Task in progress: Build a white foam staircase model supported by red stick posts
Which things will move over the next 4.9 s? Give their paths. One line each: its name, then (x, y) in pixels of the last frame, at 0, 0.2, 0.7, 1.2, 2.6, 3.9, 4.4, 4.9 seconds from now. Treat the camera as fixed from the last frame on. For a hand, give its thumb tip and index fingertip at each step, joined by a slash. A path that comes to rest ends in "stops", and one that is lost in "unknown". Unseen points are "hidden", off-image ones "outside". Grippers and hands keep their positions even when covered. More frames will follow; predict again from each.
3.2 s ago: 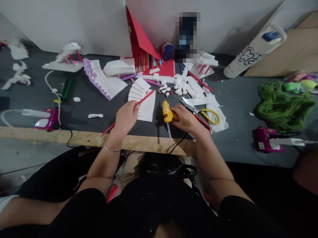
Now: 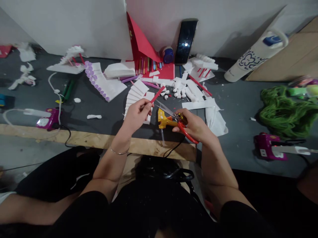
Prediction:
scissors with red and yellow handles: (178, 121) (183, 119) (183, 117) (186, 119) (181, 120) stops
long red paper stick: (142, 112) (145, 110) (149, 109) (158, 110) (157, 111) (154, 116) stops
left hand: (150, 104)/(152, 108) (151, 102)/(152, 106) (154, 102)/(154, 107) (161, 106)/(159, 110) (161, 105)/(158, 112) (157, 107)/(155, 115) (114, 91)/(93, 83) unknown
right hand: (170, 127)/(174, 117) (174, 125)/(178, 115) (170, 126)/(176, 115) (169, 127)/(172, 115) (168, 129)/(170, 118) (168, 129)/(169, 121) (171, 128)/(172, 121) (172, 126)/(173, 120)

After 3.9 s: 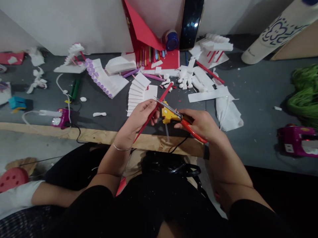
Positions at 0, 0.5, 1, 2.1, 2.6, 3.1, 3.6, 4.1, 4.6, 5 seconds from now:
white foam staircase with purple trim: (105, 79) (104, 77) hidden (111, 85) (116, 84) stops
left hand: (158, 101)/(157, 110) (116, 87)/(95, 80) unknown

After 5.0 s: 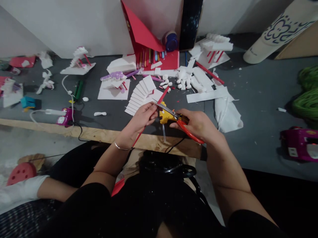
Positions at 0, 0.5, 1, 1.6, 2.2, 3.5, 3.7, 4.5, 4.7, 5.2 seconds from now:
left hand: (157, 105)/(156, 111) (157, 106)/(158, 111) (158, 106)/(158, 112) (159, 106)/(159, 111) stops

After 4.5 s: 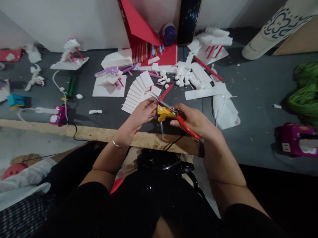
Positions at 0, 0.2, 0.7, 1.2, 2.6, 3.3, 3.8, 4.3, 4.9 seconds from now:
scissors with red and yellow handles: (177, 114) (177, 114) (178, 114) (178, 114) (197, 99) (207, 104) stops
long red paper stick: (151, 114) (150, 114) (151, 113) (151, 114) (111, 121) (115, 122) (113, 122) (112, 119) (112, 119)
small red paper piece: hidden hidden hidden hidden (130, 81) (130, 81) (129, 67) (146, 89) (160, 97)
left hand: (159, 102)/(161, 106) (159, 101)/(159, 107) (160, 100)/(159, 107) (160, 100)/(160, 106) (128, 108)/(128, 109) (121, 102)/(125, 104) (125, 100)/(129, 100) (152, 89)/(147, 91) (163, 101)/(161, 94)
right hand: (166, 121)/(171, 114) (167, 122)/(171, 115) (167, 119)/(174, 116) (166, 119)/(172, 116) (194, 109)/(194, 96) (136, 74)/(137, 72) (135, 71)/(134, 66) (153, 94)/(151, 92) (165, 98)/(166, 92)

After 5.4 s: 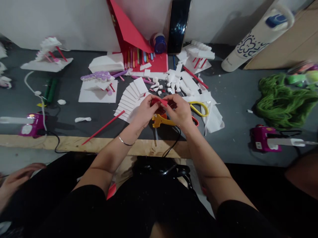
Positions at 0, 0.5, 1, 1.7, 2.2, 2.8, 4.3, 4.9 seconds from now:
small red paper piece: (160, 102) (164, 104) (166, 102) (173, 101) (172, 102) (166, 100) (168, 117) (168, 117)
left hand: (162, 102)/(158, 102) (159, 104)/(151, 107) (163, 103)/(154, 105) (164, 114)/(167, 112) (162, 123)/(165, 123) (158, 120)/(161, 120) (163, 120)/(164, 121) (160, 122)/(159, 121)
right hand: (163, 103)/(162, 103) (162, 102)/(167, 105) (169, 98)/(172, 103) (179, 88)/(180, 94) (179, 84)/(182, 89) (170, 85)/(172, 83) (170, 121)/(168, 122) (161, 121)/(168, 126)

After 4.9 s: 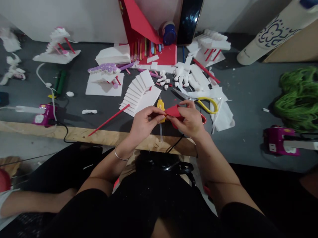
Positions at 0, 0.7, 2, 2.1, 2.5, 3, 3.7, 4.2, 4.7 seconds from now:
small red paper piece: (173, 112) (175, 113) (173, 116) (172, 117) stops
right hand: (166, 115)/(173, 121) (167, 113)/(176, 121) (164, 117)/(163, 110) (164, 118)/(161, 108) (168, 112)/(165, 113) (170, 111)/(167, 113) (169, 112)/(166, 114) stops

